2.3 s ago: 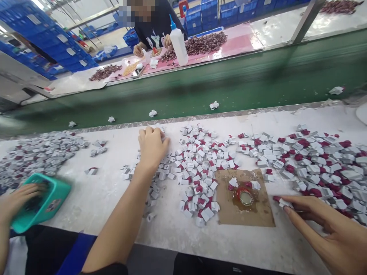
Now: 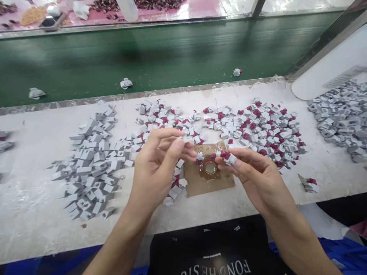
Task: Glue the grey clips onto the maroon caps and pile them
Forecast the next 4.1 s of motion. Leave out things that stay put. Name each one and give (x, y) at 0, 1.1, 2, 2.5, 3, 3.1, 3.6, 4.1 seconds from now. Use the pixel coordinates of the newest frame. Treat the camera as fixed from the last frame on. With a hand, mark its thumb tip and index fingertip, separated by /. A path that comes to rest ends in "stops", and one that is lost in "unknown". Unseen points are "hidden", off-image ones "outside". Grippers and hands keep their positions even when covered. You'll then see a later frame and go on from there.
maroon cap with grey body: (228, 157) (227, 157) (165, 68) stops
grey clip: (185, 139) (214, 158) (78, 84) stops
maroon cap with grey body: (237, 73) (237, 73) (219, 90) (219, 119) (217, 168) (218, 168) (229, 155) (223, 157)
grey clip: hidden hidden hidden hidden (152, 139) (155, 141) (203, 152) (214, 156)
left hand: (187, 137)/(184, 133) (220, 162)/(221, 160) (164, 97)/(164, 92) (109, 127)/(109, 127) (155, 142)/(155, 137) (159, 145)/(160, 138) (210, 158)/(210, 154) (222, 162)/(224, 157)
right hand: (230, 157)/(228, 152) (222, 162)/(218, 159) (216, 101)/(214, 96) unknown

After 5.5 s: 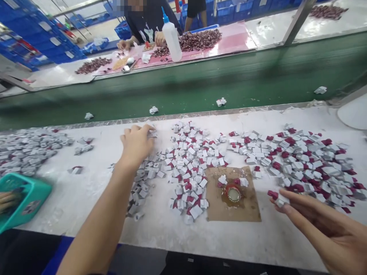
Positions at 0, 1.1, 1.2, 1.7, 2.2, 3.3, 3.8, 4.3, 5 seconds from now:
maroon cap with grey body: hidden (268, 203) (275, 202) (282, 201) (272, 197) (202, 113) stops
grey clip: hidden (211, 168) (227, 175) (256, 189) (256, 192) (199, 115) stops
maroon cap with grey body: (321, 90) (321, 90) (321, 90) (321, 90) (321, 90) hidden hidden hidden (244, 202)
grey clip: hidden hidden hidden hidden hidden hidden (159, 153) (165, 157) (213, 186)
left hand: (153, 136)/(157, 132) (216, 172)/(214, 165) (234, 179)/(230, 172) (263, 196)/(263, 188) (258, 198)/(261, 192) (174, 138)/(176, 134) (163, 153)/(166, 151) (172, 156)/(167, 150) (207, 177)/(204, 166)

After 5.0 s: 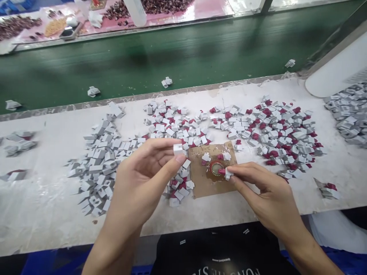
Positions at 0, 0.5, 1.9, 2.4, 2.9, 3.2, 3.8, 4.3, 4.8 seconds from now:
maroon cap with grey body: (225, 173) (243, 163) (210, 77) (82, 90) stops
grey clip: (178, 149) (226, 160) (207, 80) (79, 92) stops
maroon cap with grey body: (290, 63) (290, 63) (252, 68) (263, 176) (244, 174) (230, 172) (228, 172) (246, 162) (242, 167)
grey clip: hidden hidden hidden hidden (146, 146) (175, 164) (167, 153) (226, 161) (232, 167)
left hand: (186, 156)/(182, 144) (236, 165)/(238, 157) (206, 83)/(203, 76) (116, 145)/(116, 142) (145, 145)/(142, 142) (174, 165)/(177, 161) (170, 152)/(172, 142) (234, 166)/(235, 161) (236, 172)/(241, 166)
right hand: (234, 176)/(225, 174) (245, 166)/(242, 153) (248, 62)/(250, 70) (260, 183)/(257, 171) unknown

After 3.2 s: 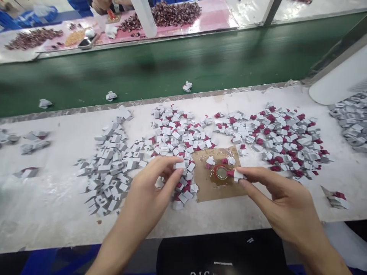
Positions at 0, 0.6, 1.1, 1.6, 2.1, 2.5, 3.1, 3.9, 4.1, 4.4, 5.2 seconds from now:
maroon cap with grey body: (235, 175) (233, 174) (252, 164) (248, 169) (244, 172) (251, 162) (228, 87) (174, 86) (153, 86) stops
grey clip: (180, 166) (173, 154) (230, 164) (236, 170) (232, 171) (236, 165) (222, 90) (170, 88) (149, 88) stops
maroon cap with grey body: hidden hidden (285, 70) (285, 70) (285, 70) (285, 70) (285, 70) (244, 71) (242, 95) (246, 164) (243, 184)
left hand: (179, 167)/(182, 163) (177, 153)/(179, 143) (239, 168)/(240, 164) (241, 175)/(246, 169) (239, 176)/(243, 171) (235, 167)/(251, 170) (229, 92)/(227, 89) (218, 80)/(218, 72) (247, 101)/(244, 94) (245, 166)/(244, 167) (146, 166)/(143, 164)
right hand: (241, 179)/(235, 172) (239, 178)/(234, 172) (254, 166)/(250, 157) (247, 172)/(243, 163) (242, 175)/(239, 166) (249, 168)/(246, 159) (246, 88)/(242, 83) (245, 56)/(243, 67) (253, 76)/(248, 85) (248, 167)/(241, 159) (250, 191)/(245, 186)

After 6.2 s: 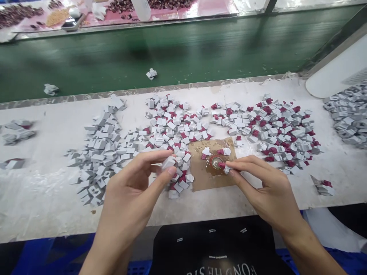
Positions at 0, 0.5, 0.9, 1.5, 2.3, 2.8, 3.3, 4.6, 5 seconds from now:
maroon cap with grey body: (224, 166) (241, 161) (234, 165) (214, 79) (57, 72) stops
grey clip: (169, 162) (220, 157) (219, 164) (174, 140) (53, 74) stops
maroon cap with grey body: hidden hidden hidden (271, 122) (274, 110) (227, 173) (240, 169) (225, 166) (234, 166)
grey clip: hidden hidden hidden hidden hidden hidden hidden (168, 155) (200, 164)
left hand: (177, 164)/(172, 153) (232, 160)/(229, 154) (238, 166)/(236, 161) (210, 87)/(209, 83) (254, 114)/(261, 110) (217, 167)/(219, 171) (129, 165)/(137, 154) (177, 157)/(173, 151) (211, 169)/(203, 162)
right hand: (232, 170)/(223, 169) (243, 162)/(238, 154) (239, 166)/(233, 159) (254, 127)/(253, 126) (270, 114)/(264, 113) (243, 174)/(232, 171) (247, 173)/(245, 165) (231, 168)/(225, 167) (235, 166)/(232, 163)

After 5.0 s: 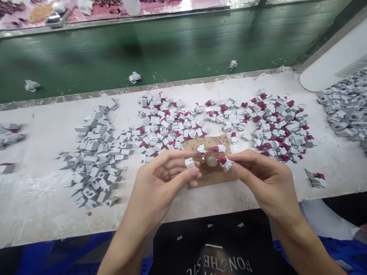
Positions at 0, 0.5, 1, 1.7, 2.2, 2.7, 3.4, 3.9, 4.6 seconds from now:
maroon cap with grey body: (226, 163) (231, 158) (228, 162) (192, 50) (150, 45) stops
grey clip: (190, 163) (222, 157) (227, 155) (172, 83) (146, 48) stops
maroon cap with grey body: (233, 64) (233, 64) (233, 64) (206, 58) (221, 104) (240, 164) (218, 163) (235, 146) (229, 146)
grey clip: hidden hidden hidden hidden hidden hidden (131, 114) (210, 145) (218, 147)
left hand: (204, 167)/(196, 160) (231, 165)/(222, 159) (237, 181)/(221, 164) (198, 67)/(192, 66) (127, 95)/(134, 89) (116, 115)/(117, 113) (134, 116)/(132, 114) (218, 148)/(217, 146) (225, 152)/(230, 148)
right hand: (228, 163)/(225, 160) (235, 158)/(231, 153) (227, 164)/(222, 159) (200, 67)/(199, 67) unknown

